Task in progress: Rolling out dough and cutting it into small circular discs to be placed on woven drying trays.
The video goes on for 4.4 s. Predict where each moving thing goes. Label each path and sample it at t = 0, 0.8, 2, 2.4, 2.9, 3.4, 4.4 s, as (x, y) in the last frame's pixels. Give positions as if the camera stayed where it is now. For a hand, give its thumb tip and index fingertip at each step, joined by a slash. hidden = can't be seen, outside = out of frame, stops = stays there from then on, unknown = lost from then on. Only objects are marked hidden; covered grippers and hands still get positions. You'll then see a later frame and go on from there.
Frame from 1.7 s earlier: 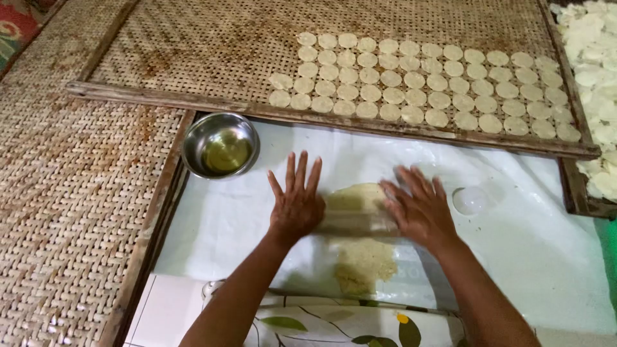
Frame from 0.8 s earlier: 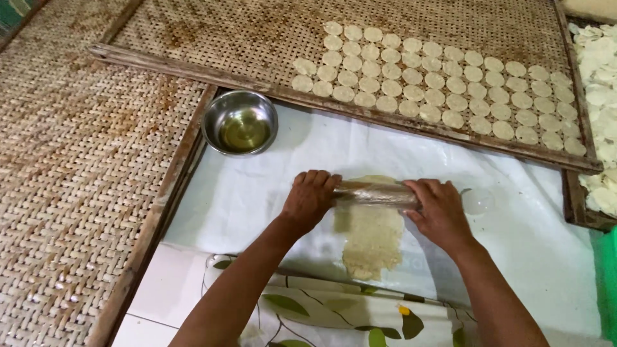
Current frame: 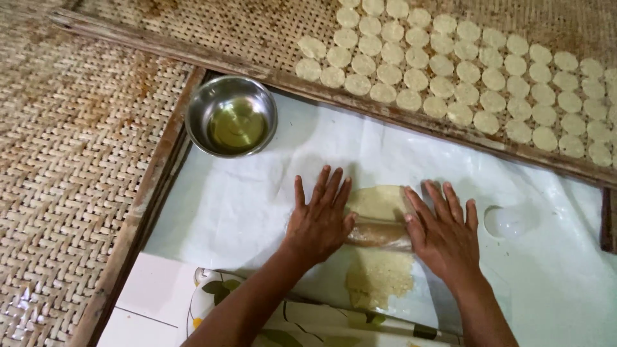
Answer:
plastic-wrapped wooden rolling pin: (374, 234) (385, 245) (387, 216) (385, 257) (381, 260) (263, 175) (316, 197)
left hand: (351, 218)/(348, 182) (360, 226)/(350, 193) (370, 203)/(357, 169) (350, 285)/(347, 249) (346, 259)/(357, 228) (244, 215)/(230, 182) (296, 209)/(320, 180)
right hand: (409, 217)/(409, 192) (409, 250)/(427, 220) (425, 213)/(431, 183) (403, 288)/(432, 253) (411, 278)/(410, 242) (503, 231)/(532, 200) (379, 220)/(387, 165)

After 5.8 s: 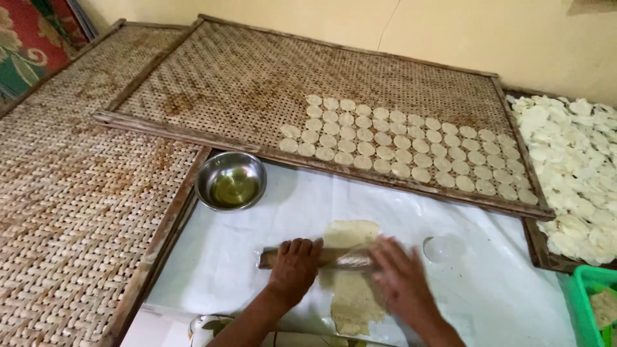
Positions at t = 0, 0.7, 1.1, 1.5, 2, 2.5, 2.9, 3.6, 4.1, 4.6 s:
plastic-wrapped wooden rolling pin: (328, 258) (260, 225) (259, 226) (274, 227) stops
small translucent round cutter: (438, 249) (438, 249) (444, 247) (384, 242) (353, 238) (352, 237) (352, 232) (348, 228) (349, 228) (349, 233)
left hand: (317, 266)/(319, 239) (262, 247)/(251, 215) (268, 245)/(266, 206) (276, 204)/(269, 182) (276, 200)/(268, 182) (284, 210)/(277, 187) (289, 219)/(284, 190) (292, 213)/(286, 188) (292, 212)/(285, 184) (301, 218)/(293, 192)
right hand: (375, 274)/(370, 244) (461, 262)/(472, 239) (441, 259)/(446, 235) (383, 257)/(383, 227) (353, 255)/(351, 225) (365, 234)/(359, 209) (345, 221)/(341, 211) (342, 222)/(335, 218) (345, 219)/(339, 219) (340, 227)/(330, 223)

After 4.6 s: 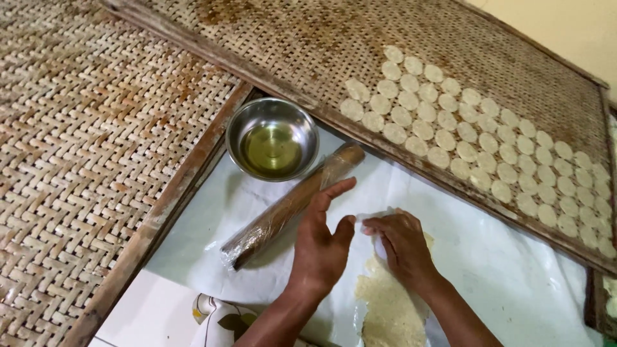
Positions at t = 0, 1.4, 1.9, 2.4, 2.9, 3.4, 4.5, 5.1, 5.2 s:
small translucent round cutter: (388, 244) (419, 262) (421, 251) (421, 248) (423, 250) (423, 252) (419, 288) (398, 275) (397, 275)
left hand: (350, 224)/(350, 186) (361, 236)/(364, 201) (368, 242)/(372, 202) (371, 237)/(377, 196) (375, 238)/(382, 197) (374, 244)/(381, 202) (378, 246)/(387, 206) stops
right hand: (378, 233)/(367, 224) (414, 282)/(418, 243) (421, 241)/(419, 225) (417, 239)/(409, 231) (422, 234)/(417, 226) (412, 243)/(401, 229) (417, 307)/(417, 267) (396, 297)/(394, 257) (395, 298)/(393, 259)

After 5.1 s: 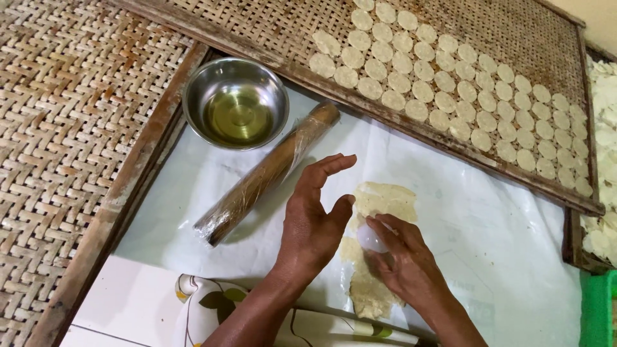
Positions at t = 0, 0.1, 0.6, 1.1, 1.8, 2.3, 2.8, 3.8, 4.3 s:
small translucent round cutter: (373, 237) (372, 237) (373, 240) (365, 237) (365, 231) (366, 233) (371, 245) (398, 254) (399, 251)
left hand: (347, 205)/(353, 164) (347, 206)/(352, 165) (350, 210)/(356, 168) (346, 210)/(357, 164) (347, 213)/(359, 169) (348, 215)/(364, 169) (347, 222)/(360, 182) (350, 220)/(362, 181) (352, 220)/(363, 182)
right hand: (372, 259)/(368, 220) (371, 260)/(367, 221) (370, 232)/(364, 206) (355, 234)/(350, 229) (359, 225)/(354, 220) (357, 227)/(354, 221) (386, 237)/(378, 214) (385, 272)/(393, 231) (386, 270)/(395, 230)

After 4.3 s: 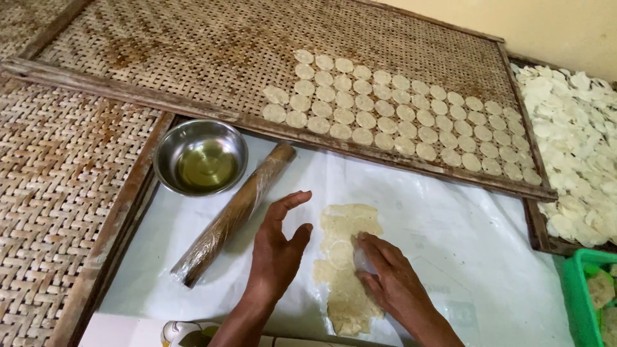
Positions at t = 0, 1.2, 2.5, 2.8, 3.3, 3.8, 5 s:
small translucent round cutter: (367, 257) (362, 257) (360, 256) (361, 259) (364, 261) (435, 247) (442, 248)
left hand: (307, 232)/(308, 199) (306, 235)/(309, 203) (311, 234)/(312, 202) (311, 238)/(314, 205) (314, 239)/(317, 205) (313, 237)/(317, 204) (342, 213)/(346, 206)
right hand: (361, 278)/(359, 239) (351, 253)/(338, 237) (349, 248)/(342, 238) (354, 249)/(340, 240) (356, 278)/(346, 251) (426, 254)/(430, 227) (360, 211)/(353, 204)

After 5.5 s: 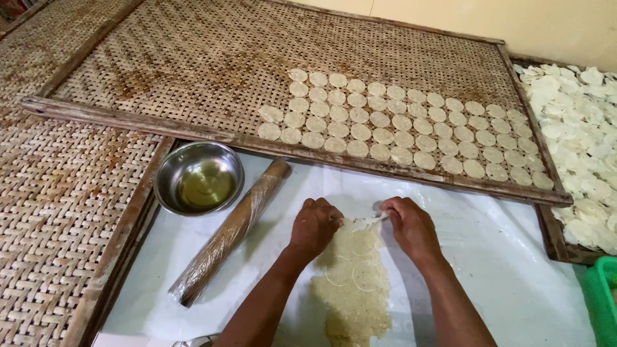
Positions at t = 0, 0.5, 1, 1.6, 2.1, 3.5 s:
small dough scrap: (371, 220) (388, 224) (384, 228) (380, 232) (376, 230) (354, 212)
left hand: (340, 224)/(339, 222) (337, 221)/(341, 208) (349, 230)/(351, 225) (336, 222)/(336, 223) (340, 218)/(342, 214) (353, 210)/(354, 204)
right hand: (390, 215)/(382, 208) (396, 226)/(388, 220) (385, 234)/(387, 232) (386, 240)/(378, 234) (382, 233)/(382, 228) (366, 219)/(367, 197)

